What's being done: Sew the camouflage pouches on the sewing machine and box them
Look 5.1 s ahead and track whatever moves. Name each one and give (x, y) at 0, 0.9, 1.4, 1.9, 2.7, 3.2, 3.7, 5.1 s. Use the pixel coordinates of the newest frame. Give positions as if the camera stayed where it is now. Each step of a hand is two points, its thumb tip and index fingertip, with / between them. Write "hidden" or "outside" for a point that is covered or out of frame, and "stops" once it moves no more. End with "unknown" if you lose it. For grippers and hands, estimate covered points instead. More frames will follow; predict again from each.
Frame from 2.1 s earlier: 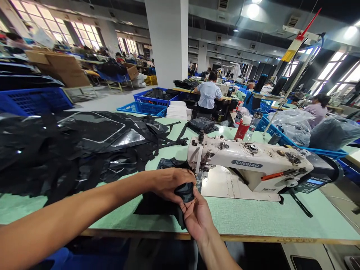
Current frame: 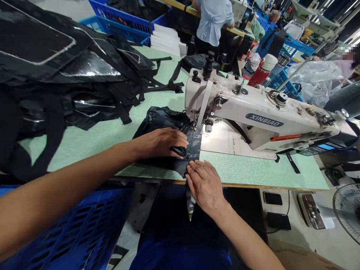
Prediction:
camouflage pouch with backing panel: (166, 139) (170, 122) (167, 115) (166, 117) (162, 143) (165, 141) (166, 138) (169, 121)
left hand: (182, 155)/(185, 150) (187, 133)/(186, 131) (189, 127)/(188, 123) (187, 128)/(185, 122) (191, 126)/(181, 129) (192, 126)/(184, 127) unknown
right hand: (186, 175)/(179, 168) (191, 151)/(187, 146) (196, 143)/(191, 137) (194, 142)/(191, 138) (193, 145)/(191, 148) (195, 143)/(194, 150) (179, 180)/(180, 169) (188, 155)/(189, 148)

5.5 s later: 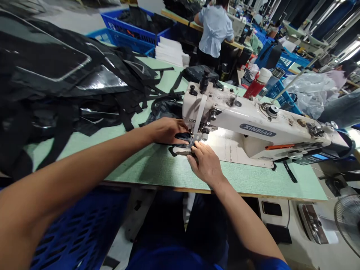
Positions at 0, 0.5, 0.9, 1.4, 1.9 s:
camouflage pouch with backing panel: (169, 121) (165, 12) (187, 74) stops
camouflage panel with clear window: hidden hidden hidden (51, 61) (152, 148)
left hand: (187, 142)/(186, 137) (181, 58)/(180, 37) unknown
right hand: (188, 156)/(189, 150) (190, 156)/(187, 156) (190, 156)/(188, 155) (190, 157)/(188, 156) (181, 167)/(179, 157)

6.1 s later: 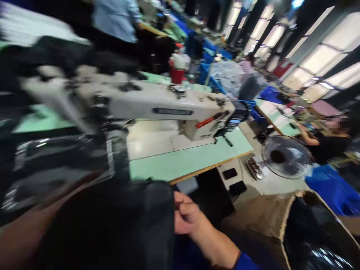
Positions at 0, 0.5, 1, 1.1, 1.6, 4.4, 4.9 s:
rounded camouflage pouch: (110, 225) (169, 182) (178, 170) (178, 168) (171, 161) (151, 186) (151, 184)
right hand: (173, 207)/(157, 202) (195, 181)/(193, 180) (202, 167)/(202, 168) (200, 163)/(200, 163) (191, 169)/(188, 166) (181, 185)/(182, 184) (183, 180)/(177, 181)

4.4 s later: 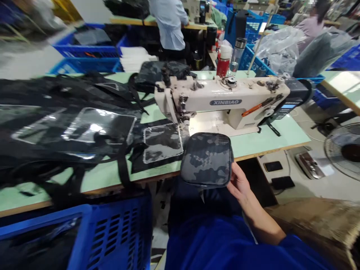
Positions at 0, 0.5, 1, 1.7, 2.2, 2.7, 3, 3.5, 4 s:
camouflage panel with clear window: (161, 143) (161, 143) (161, 143) (161, 143) (161, 143) (161, 143) (161, 143) (180, 139) (181, 141)
rounded camouflage pouch: (207, 160) (206, 159) (199, 180) (188, 175) (153, 154) (144, 151) (151, 148) stops
right hand: (229, 163)/(229, 163) (230, 160)/(224, 160) (222, 168)/(215, 168) (214, 163)/(207, 168) (176, 143)/(181, 148) (171, 144)/(174, 148) (173, 144)/(176, 146) (180, 145)/(177, 147) (184, 159)/(179, 153)

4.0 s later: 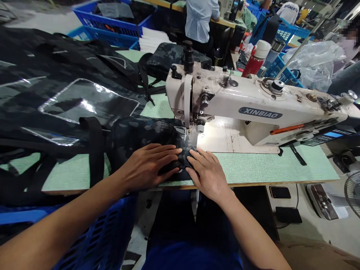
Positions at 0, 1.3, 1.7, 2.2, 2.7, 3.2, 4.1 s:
camouflage panel with clear window: (187, 146) (184, 147) (184, 146) (187, 141) (187, 136) (190, 138) (190, 139)
rounded camouflage pouch: (147, 149) (154, 128) (155, 125) (155, 122) stops
left hand: (178, 168)/(179, 162) (181, 146)/(185, 142) (181, 145)/(186, 140) (183, 141)/(185, 139) (181, 135)/(182, 134) (180, 144)/(184, 138) (183, 143)/(182, 141)
right hand: (186, 168)/(181, 159) (193, 148)/(189, 139) (193, 146)/(189, 139) (197, 142)/(192, 138) (183, 140)/(188, 142) (189, 149)/(187, 146) (185, 158)/(183, 153)

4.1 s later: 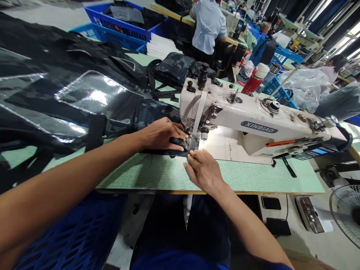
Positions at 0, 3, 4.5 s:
camouflage panel with clear window: (191, 144) (179, 171) (179, 165)
rounded camouflage pouch: (159, 125) (153, 151) (149, 149)
right hand: (185, 162)/(183, 157) (193, 152)/(189, 148) (188, 175)/(183, 171)

